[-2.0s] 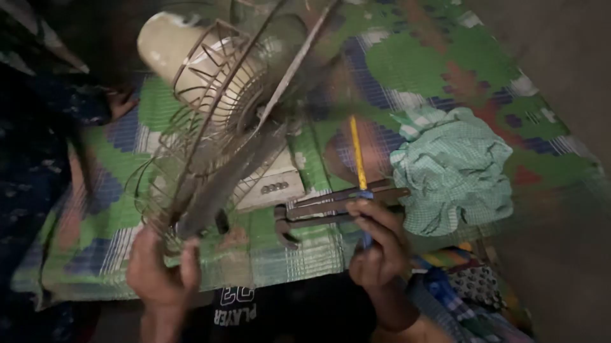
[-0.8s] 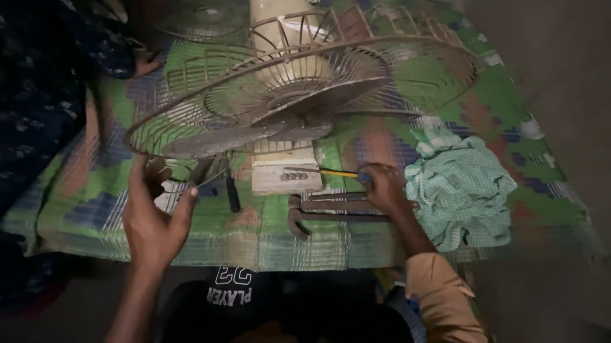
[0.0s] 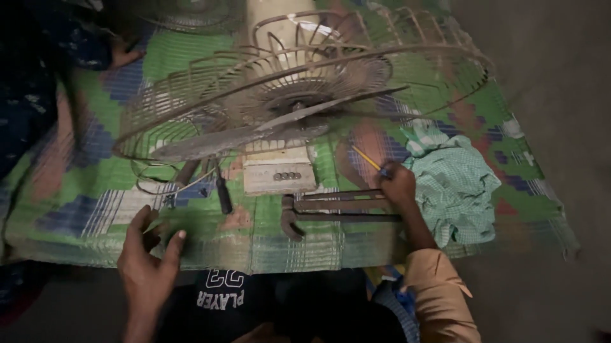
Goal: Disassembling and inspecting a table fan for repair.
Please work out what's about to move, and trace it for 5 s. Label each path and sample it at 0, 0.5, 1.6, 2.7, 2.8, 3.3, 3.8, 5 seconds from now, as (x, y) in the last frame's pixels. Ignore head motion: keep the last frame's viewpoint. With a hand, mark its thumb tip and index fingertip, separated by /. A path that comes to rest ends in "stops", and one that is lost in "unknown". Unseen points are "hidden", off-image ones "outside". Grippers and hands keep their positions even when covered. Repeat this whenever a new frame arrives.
cream table fan with wire guard and grey blades: (294, 97) (295, 93) (345, 66) (309, 82) (307, 78) (310, 78) (316, 82) (317, 83)
left hand: (180, 234)/(145, 208) (183, 180)/(130, 144) (322, 243)/(323, 197) (229, 77)/outside (228, 73)/outside (226, 72)/outside (245, 69)/outside (245, 78)/outside
right hand: (381, 175)/(384, 166) (365, 163)/(381, 143) (394, 168)/(444, 132) (356, 207)/(360, 191) (354, 166)/(376, 124) (303, 120)/(333, 88) (312, 111)/(327, 88) (314, 111)/(327, 93)

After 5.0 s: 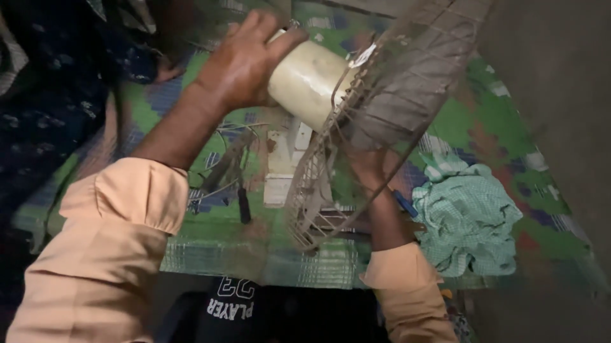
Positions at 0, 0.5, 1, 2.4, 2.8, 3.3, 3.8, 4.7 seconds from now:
cream table fan with wire guard and grey blades: (342, 112) (340, 112) (353, 104) (372, 106) (340, 110) (338, 112) (332, 108) (359, 102)
left hand: (281, 102)/(305, 34) (276, 102)/(298, 31) (277, 120)/(279, 46) (287, 142)/(286, 57) (318, 126)/(347, 69) (327, 104)/(342, 76) (324, 137)/(341, 71) (334, 131)/(344, 64)
right hand: (338, 137)/(351, 121) (335, 139)/(344, 121) (430, 151)/(418, 144) (380, 228)/(430, 226) (317, 238)/(372, 222) (343, 215)/(320, 202) (362, 205)/(347, 195) (415, 212)/(426, 199)

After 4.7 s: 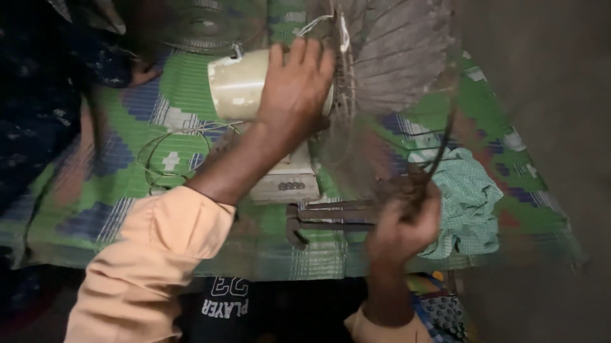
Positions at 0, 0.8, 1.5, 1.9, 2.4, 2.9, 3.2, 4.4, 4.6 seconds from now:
cream table fan with wire guard and grey blades: (342, 86) (350, 91) (340, 90) (331, 100) (330, 100) (333, 99) (318, 101) (305, 105) (299, 106)
left hand: (320, 117)/(325, 50) (335, 107)/(321, 43) (317, 116)/(315, 56) (305, 124)/(323, 58) (300, 115)/(325, 56) (304, 120)/(337, 58) (285, 110)/(292, 41) (176, 138)/(181, 133) (164, 135)/(160, 118)
right hand: (402, 188)/(413, 176) (394, 134)/(474, 96) (386, 176)/(437, 143) (347, 200)/(368, 168) (349, 209)/(370, 193) (368, 196)/(380, 186) (260, 238)/(283, 213) (397, 138)/(387, 132) (395, 141)/(385, 138)

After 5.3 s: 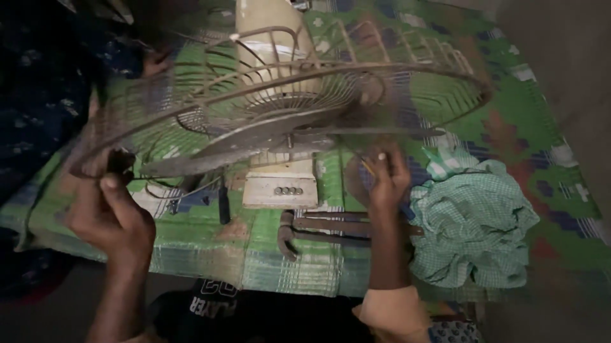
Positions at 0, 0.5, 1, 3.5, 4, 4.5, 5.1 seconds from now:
cream table fan with wire guard and grey blades: (286, 110) (268, 106) (220, 116) (278, 74) (257, 44) (264, 51) (267, 62)
left hand: (102, 176)/(108, 154) (88, 183)/(94, 167) (100, 181)/(84, 163) unknown
right hand: (378, 156)/(386, 140) (377, 213)/(473, 166) (264, 200)/(320, 183) (322, 188)/(323, 170) (283, 179)/(294, 163) (289, 173)/(308, 147) (243, 175)/(282, 134)

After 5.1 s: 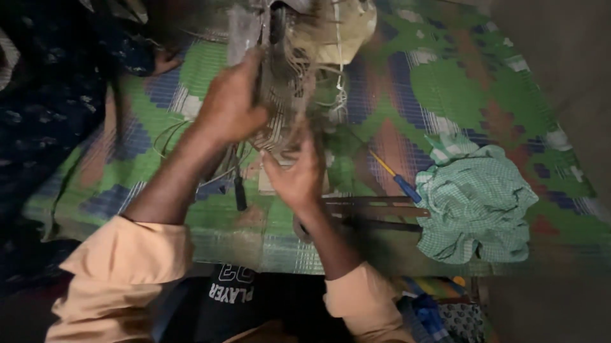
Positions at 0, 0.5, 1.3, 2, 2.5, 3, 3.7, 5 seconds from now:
cream table fan with wire guard and grey blades: (291, 43) (293, 43) (298, 31) (301, 32) (293, 70) (290, 53) (290, 40) (295, 51)
yellow screwdriver with blue handle: (391, 172) (391, 172) (391, 172) (391, 172) (391, 172) (387, 171) (483, 207) (366, 67)
left hand: (266, 110)/(259, 50) (272, 110)/(261, 51) (245, 82)/(247, 36) (228, 65)/(242, 40) (214, 98)/(126, 63) (213, 91)/(139, 47) (228, 87)/(143, 36) (230, 91)/(153, 49)
right hand: (264, 152)/(303, 112) (273, 155)/(295, 127) (351, 152)/(359, 133) (351, 144)/(356, 122) (358, 155)/(360, 134) (405, 186)/(411, 173) (519, 244)/(523, 230) (423, 84)/(411, 98)

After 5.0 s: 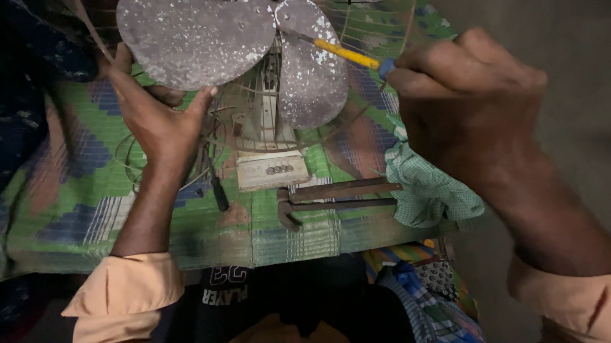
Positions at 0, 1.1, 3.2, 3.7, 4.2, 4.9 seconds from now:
cream table fan with wire guard and grey blades: (272, 46) (278, 46) (232, 57) (192, 63) (271, 51) (272, 46)
yellow screwdriver with blue handle: (358, 58) (363, 62) hidden hidden (273, 23) hidden
left hand: (207, 92)/(122, 54) (212, 94)/(132, 61) (196, 95)/(118, 56) (182, 103)/(105, 62) (257, 137)/(222, 107) (267, 136)/(251, 107)
right hand: (411, 70)/(403, 84) (389, 91)/(385, 87) (371, 47)/(372, 30) unknown

